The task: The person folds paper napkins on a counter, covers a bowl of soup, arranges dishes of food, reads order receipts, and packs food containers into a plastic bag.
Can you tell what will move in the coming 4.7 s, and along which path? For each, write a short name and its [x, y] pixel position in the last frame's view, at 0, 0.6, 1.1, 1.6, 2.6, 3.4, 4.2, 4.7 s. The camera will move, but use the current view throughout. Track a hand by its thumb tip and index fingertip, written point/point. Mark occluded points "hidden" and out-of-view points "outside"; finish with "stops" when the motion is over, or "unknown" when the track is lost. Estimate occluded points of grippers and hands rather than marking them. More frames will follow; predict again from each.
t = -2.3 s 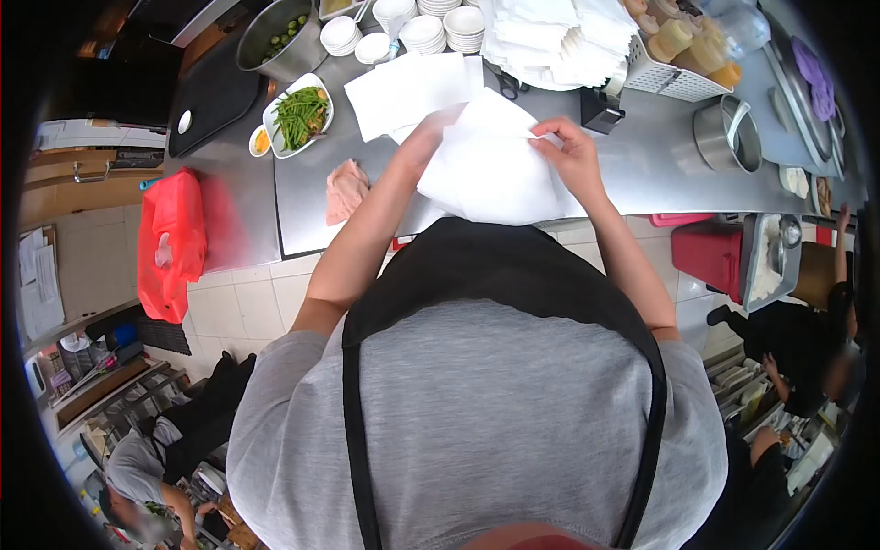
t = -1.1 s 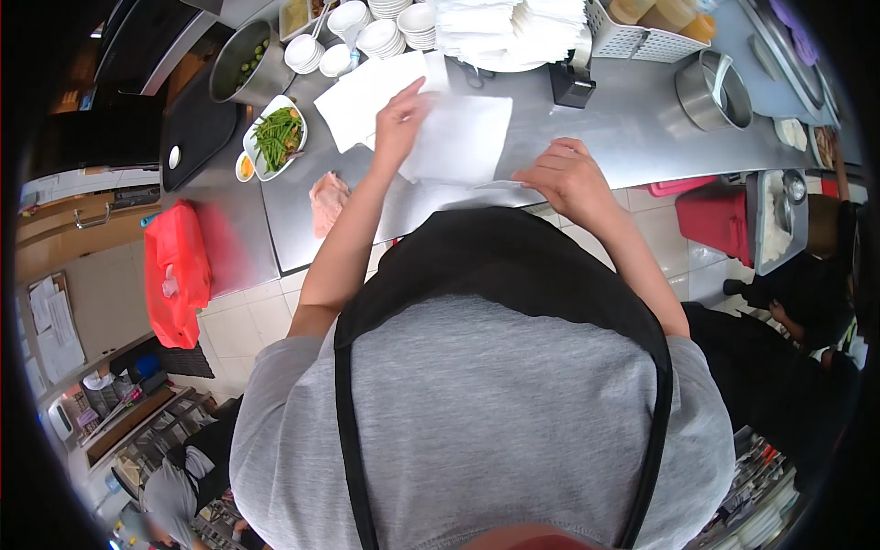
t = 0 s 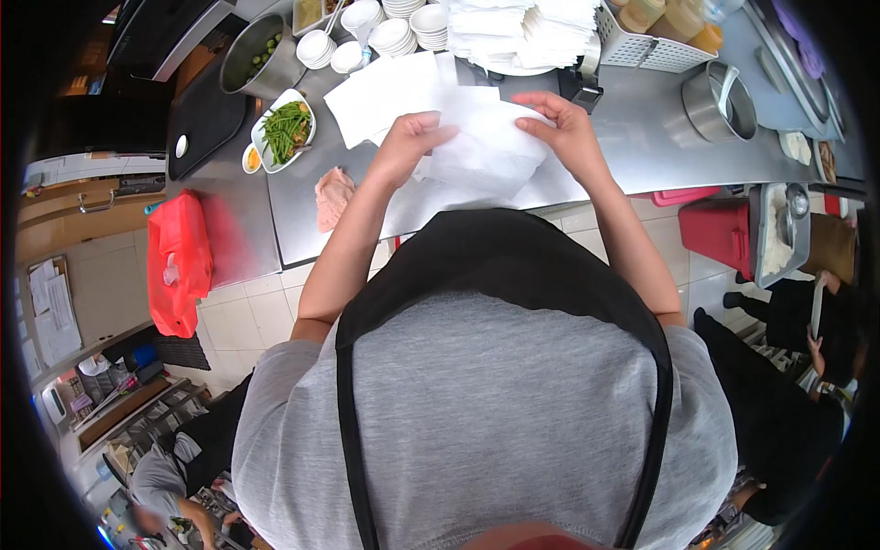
white paper napkin: [484, 144] [474, 128] [471, 142] [475, 143] [480, 118] outside outside outside
white paper napkin: [470, 99] [470, 99] [470, 99] [470, 99] [470, 99] [470, 99] [450, 135] [447, 127]
left hand: [456, 127]/[460, 131] [420, 152]/[442, 132] [445, 151]/[435, 133] [465, 176]/[466, 144] [465, 148]/[465, 103] [423, 119]/[423, 104] [428, 130]/[417, 111] [413, 108]/[423, 106]
right hand: [519, 119]/[514, 101] [520, 156]/[505, 150] [501, 141]/[513, 139] [477, 190]/[467, 155] [477, 143]/[469, 130] outside [473, 105]/[471, 97] [490, 108]/[487, 95]

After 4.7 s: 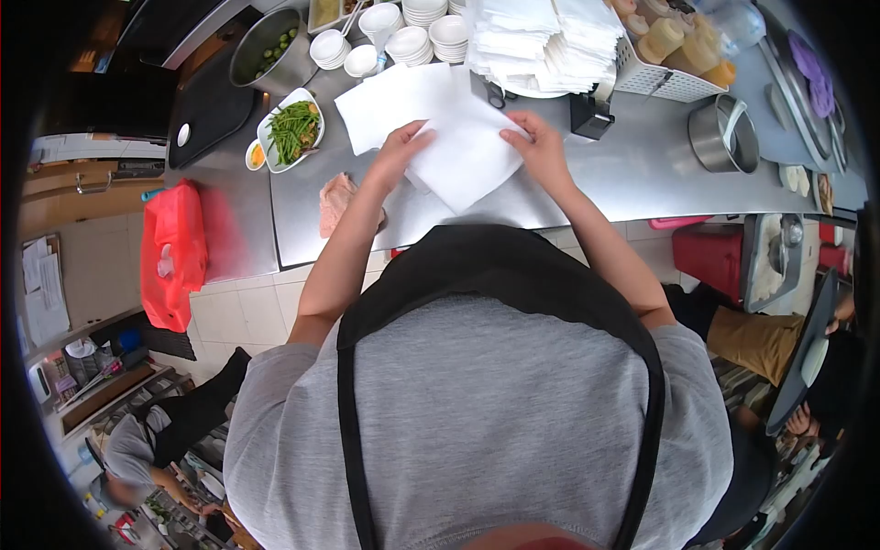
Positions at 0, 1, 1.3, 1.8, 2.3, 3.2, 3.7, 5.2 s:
white paper napkin: [466, 151] [447, 148] [451, 146] [458, 176] [521, 164] [522, 169] [525, 167] [512, 167]
left hand: [428, 123]/[437, 121] [416, 141]/[425, 127] [413, 142]/[419, 131] [415, 146]/[427, 133] [503, 202]/[512, 180] [486, 140]/[486, 135] [537, 184]/[540, 146] [517, 173]/[528, 141]
right hand: [505, 130]/[503, 116] [501, 131]/[502, 127] [500, 145]/[505, 132] [493, 176]/[489, 146] [547, 186]/[564, 171] [543, 152]/[555, 155] [542, 142]/[556, 147] [546, 190]/[545, 183]

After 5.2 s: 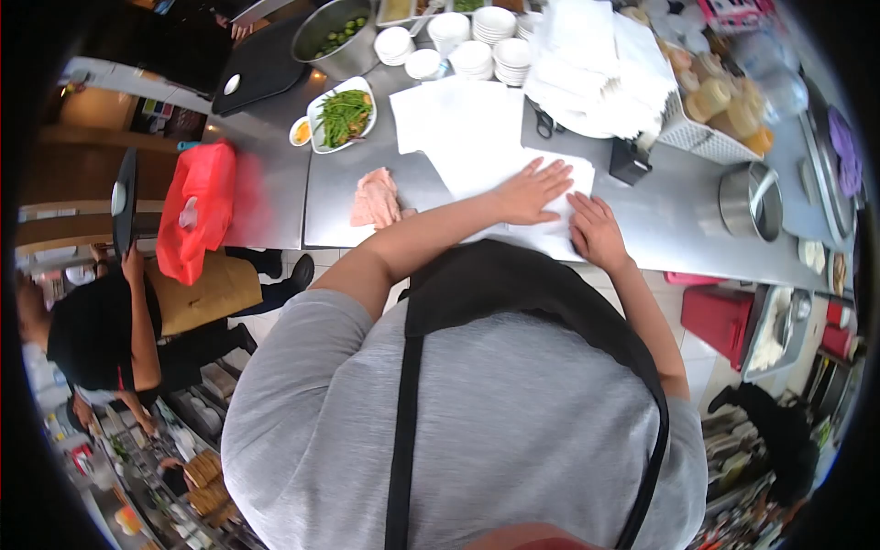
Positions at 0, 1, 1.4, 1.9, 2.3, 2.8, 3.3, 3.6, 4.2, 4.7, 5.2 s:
white paper napkin: [550, 197] [555, 193] [556, 190] [559, 190] [559, 192] [557, 192] [557, 191] [556, 190] [559, 187] [561, 171] [570, 158]
left hand: [551, 204]/[568, 175] [558, 196]/[570, 170] [552, 154]/[566, 141] [567, 198]/[576, 166] [560, 200]/[581, 176] [556, 203]/[574, 175] [558, 202]/[566, 171] [552, 187]/[567, 168] [548, 187]/[567, 169] [554, 155]/[562, 146] [553, 170]/[572, 153]
right hand: [576, 225]/[576, 218] [584, 225]/[584, 216] [583, 187]/[593, 192] [586, 180]/[595, 173] [579, 238]/[583, 227] [576, 214]/[578, 193] [579, 192]/[579, 187] [580, 186]/[582, 181] [581, 226]/[576, 214] [576, 183]/[581, 178] [570, 164]/[578, 155]

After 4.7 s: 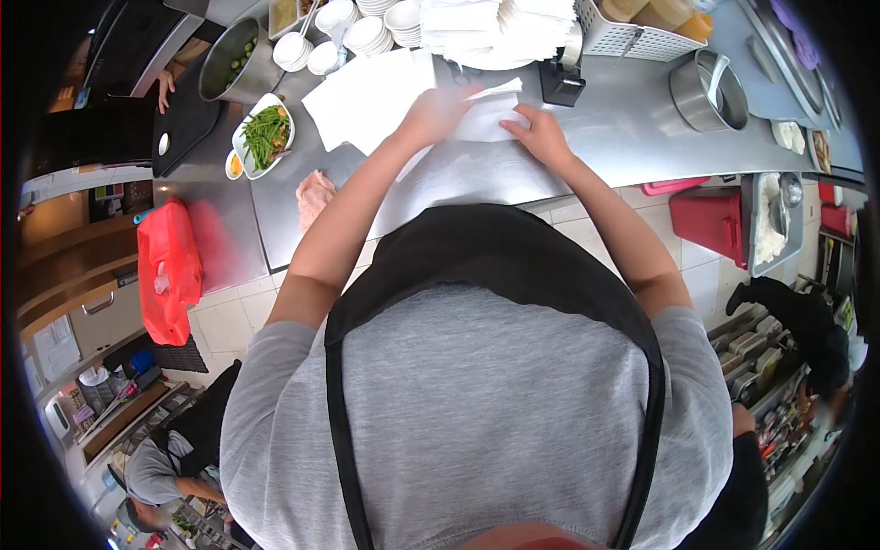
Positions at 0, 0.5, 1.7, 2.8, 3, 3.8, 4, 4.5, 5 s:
white paper napkin: [485, 114] [493, 98] [492, 122] [493, 126] [477, 117] outside stops
thin stack of white paper napkins: [356, 98] [356, 98] [356, 98] [356, 98] [356, 98] [356, 98] [350, 100] [339, 81] [343, 101]
left hand: [470, 100]/[477, 88] [477, 116]/[491, 91] [490, 164]/[478, 118] [477, 135]/[471, 104] [461, 120]/[457, 86] [366, 122]/[364, 112] [372, 115]/[367, 101] [314, 81]/[328, 82] [366, 114]/[364, 98]
right hand: [507, 121]/[511, 114] [496, 104]/[504, 93] [515, 161]/[519, 131] [514, 131]/[534, 89] [524, 110]/[514, 89] outside outside [440, 111]/[439, 108] [409, 101]/[402, 89]

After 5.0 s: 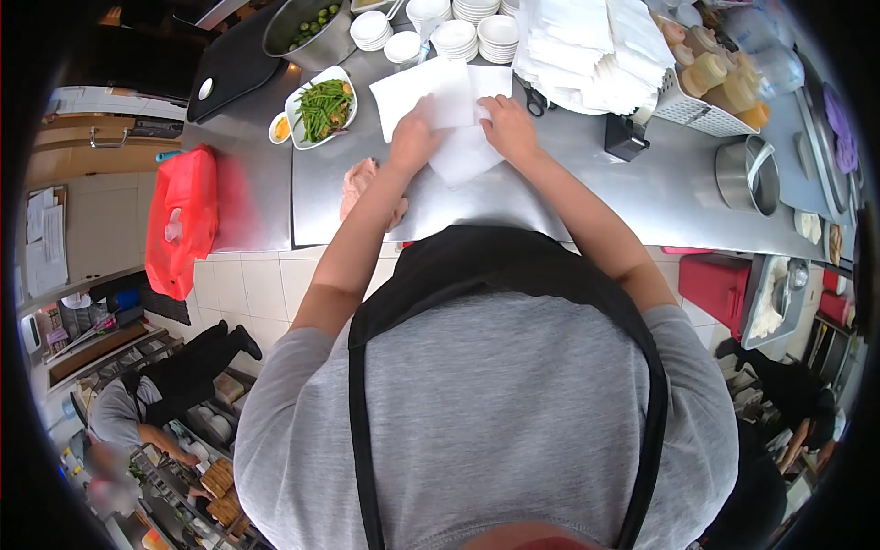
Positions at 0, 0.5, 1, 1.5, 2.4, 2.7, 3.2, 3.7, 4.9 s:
white paper napkin: [484, 99] [490, 141] [515, 163] [496, 155] [532, 179] [554, 143] [549, 105] [552, 101] [545, 106]
thin stack of white paper napkins: [421, 98] [373, 75] [433, 99] stops
left hand: [438, 116]/[439, 100] [363, 73]/[368, 74] [472, 119]/[470, 92] [478, 140]/[490, 120] [527, 136]/[527, 123] [536, 96]/[528, 98] [504, 52]/[508, 49] [524, 59]/[526, 54] [556, 57]/[549, 53]
right hand: [485, 117]/[481, 102] [523, 140]/[511, 125] [549, 154]/[535, 133] [519, 147]/[520, 115] [559, 131]/[551, 114] [593, 101]/[594, 90] [588, 102]/[584, 106] [572, 74]/[572, 69] [588, 70]/[578, 79]

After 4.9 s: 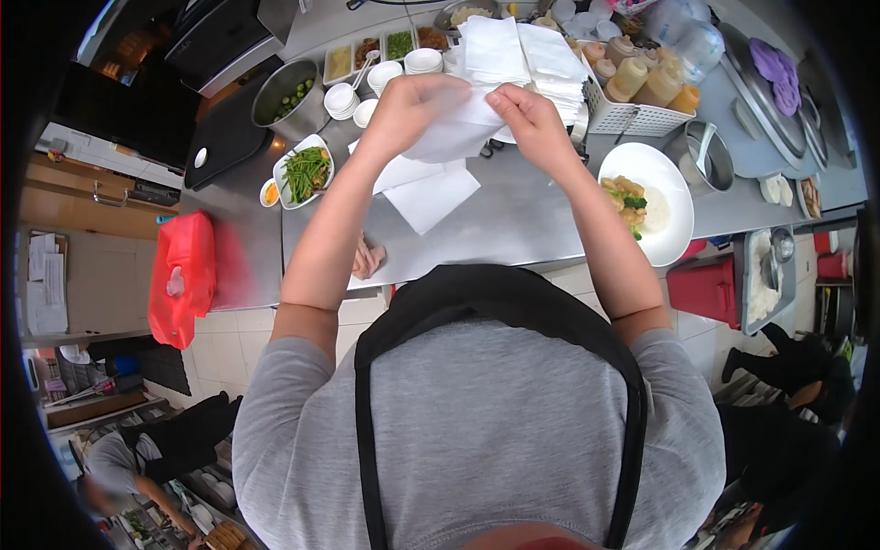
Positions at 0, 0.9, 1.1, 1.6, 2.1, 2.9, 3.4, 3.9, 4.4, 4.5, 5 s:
white paper napkin: [454, 126] [469, 148] [493, 157] [505, 222] [506, 207] [507, 209] [506, 203] [510, 51] stops
left hand: [465, 92]/[464, 91] [452, 132]/[455, 126] [469, 142]/[468, 137] [465, 232]/[481, 227] [480, 208]/[476, 185] [476, 239]/[485, 212] [487, 220]/[492, 199] [416, 144]/[417, 134] [396, 188]/[400, 183] [402, 191]/[406, 185] [515, 225]/[517, 220]
right hand: [489, 95]/[489, 105] [503, 128]/[499, 122] [527, 141]/[524, 135] [537, 240]/[528, 235] [532, 212]/[541, 215] [526, 254]/[529, 226] [516, 220]/[515, 212] [538, 44]/[549, 27] [539, 39]/[538, 22] [552, 94]/[547, 73] [701, 250]/[704, 242]

